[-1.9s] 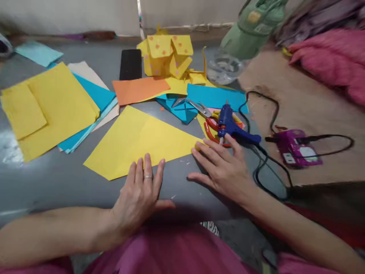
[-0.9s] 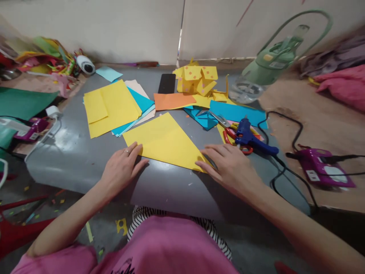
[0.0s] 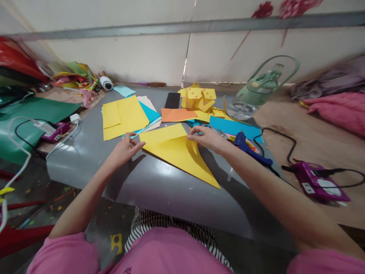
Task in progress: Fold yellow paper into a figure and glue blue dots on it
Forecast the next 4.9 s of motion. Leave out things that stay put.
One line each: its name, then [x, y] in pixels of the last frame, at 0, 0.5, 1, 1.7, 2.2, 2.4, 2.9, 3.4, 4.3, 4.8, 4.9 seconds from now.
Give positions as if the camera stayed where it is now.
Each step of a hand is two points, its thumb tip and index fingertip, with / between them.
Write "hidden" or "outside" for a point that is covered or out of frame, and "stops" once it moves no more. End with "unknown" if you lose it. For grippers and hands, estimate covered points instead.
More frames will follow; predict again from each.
folded yellow paper: [176, 151] [186, 150] [175, 133] [172, 159] [172, 148] [171, 156] [173, 146] stops
left hand: [145, 143]/[137, 136] [150, 132]/[148, 134] [151, 124]/[154, 127] [146, 165]/[154, 161] [146, 156]/[151, 156] [146, 161]/[150, 159] [144, 154]/[139, 160] [145, 151]/[138, 156] stops
right hand: [187, 136]/[190, 138] [197, 128]/[203, 130] [196, 137]/[193, 127] [198, 160]/[193, 157] [200, 168]/[186, 161] [195, 163]/[186, 162] [187, 155]/[189, 159] [185, 149]/[195, 155] [188, 154]/[195, 158] stops

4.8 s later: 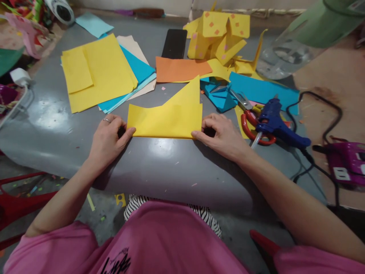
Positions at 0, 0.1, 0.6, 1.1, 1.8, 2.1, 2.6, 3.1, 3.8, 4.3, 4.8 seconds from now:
folded yellow paper: [172, 117] [173, 118] [172, 118] [172, 116] [174, 117] [174, 117] [174, 115] [174, 116] [177, 121] [190, 105] [176, 145]
left hand: [132, 128]/[125, 132] [132, 128]/[125, 133] [131, 130]/[127, 130] [156, 143]/[161, 124] [182, 167]/[178, 135] [182, 167]/[180, 138] [181, 172]/[181, 136] [134, 148]/[131, 122] [151, 134]/[145, 127] unknown
right hand: [193, 131]/[205, 135] [194, 131]/[204, 135] [193, 134]/[203, 136] [193, 133]/[202, 136] [193, 134]/[203, 137] [198, 132]/[204, 138] [185, 148]/[181, 138] [185, 150]/[178, 139] [196, 128]/[190, 131] unknown

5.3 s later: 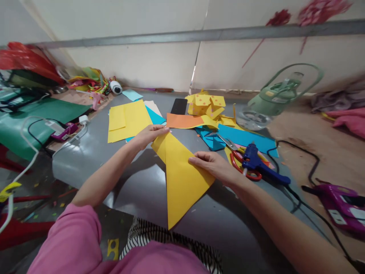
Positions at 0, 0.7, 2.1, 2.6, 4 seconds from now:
folded yellow paper: [182, 174] [180, 172] [197, 66] [171, 138] [190, 163]
left hand: [174, 129]/[170, 135] [175, 135]/[171, 137] [143, 112]/[139, 119] [162, 129]/[166, 137] [198, 140]/[199, 140]
right hand: [186, 158]/[190, 165] [189, 159]/[192, 166] [217, 112]/[208, 108] [199, 134]/[187, 131] [206, 161]/[193, 147]

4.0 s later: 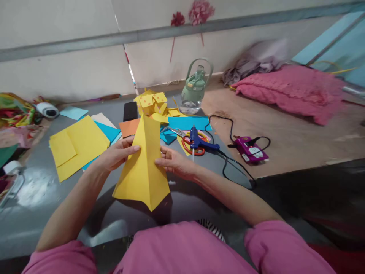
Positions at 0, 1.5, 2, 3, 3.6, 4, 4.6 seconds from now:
folded yellow paper: [144, 167] [148, 141] [148, 142] [136, 147] [147, 145] [163, 144] [156, 144]
left hand: [141, 147]/[147, 143] [121, 122]/[126, 125] [85, 116]/[85, 112] [112, 136]/[116, 140] [119, 144]/[121, 145] [122, 155]/[122, 148] [112, 146]/[115, 150]
right hand: [152, 162]/[145, 150] [141, 120]/[151, 126] [149, 123]/[158, 131] [157, 128]/[154, 118] [155, 129]/[157, 134] unknown

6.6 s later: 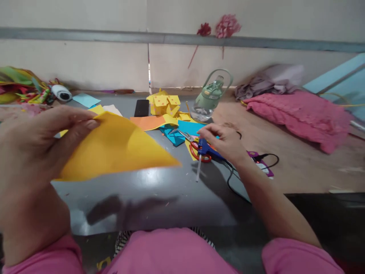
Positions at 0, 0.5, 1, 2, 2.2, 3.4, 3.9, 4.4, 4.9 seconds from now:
folded yellow paper: hidden [145, 174] [146, 174] [145, 174] [148, 173] [159, 149] [144, 145] stops
blue glue gun: [206, 149] [206, 148] [226, 131] stops
scissors with red and yellow handles: [190, 139] [190, 139] [190, 139] [192, 142] [197, 142] [205, 135] [194, 148] [188, 177] [187, 180]
right hand: [200, 130]/[198, 137] [211, 154]/[206, 142] [225, 140]/[226, 132] [201, 151]/[205, 152] [205, 150]/[209, 153] [175, 143]/[184, 143] [182, 166]/[181, 157] [196, 196]/[175, 193] [193, 204]/[175, 197]

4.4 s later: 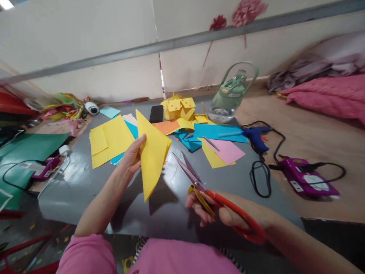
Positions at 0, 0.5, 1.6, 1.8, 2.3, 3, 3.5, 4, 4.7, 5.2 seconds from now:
folded yellow paper: [153, 151] [154, 153] [161, 162] [159, 162] [148, 164] [144, 167] [146, 173] [151, 176] [151, 188] [145, 180]
scissors with red and yellow handles: [200, 190] [199, 194] [198, 189] [197, 192] [199, 197] [194, 199] [193, 203] [197, 203] [198, 209] [204, 213]
left hand: [147, 134]/[151, 135] [147, 135]/[153, 136] [151, 157]/[154, 152] [151, 167]/[154, 159] [149, 173]/[149, 165] [146, 177]/[144, 169] [146, 182]/[145, 174] [147, 185]/[151, 175] [143, 180]/[142, 174] [132, 172]/[130, 166]
right hand: [210, 214]/[188, 207] [207, 222]/[188, 211] [204, 214]/[182, 208] [200, 216]/[183, 210] [214, 236]/[189, 217] [216, 230]/[189, 222] [217, 233]/[189, 227] [226, 237]/[190, 223] [221, 248]/[194, 233] [244, 257]/[201, 238]

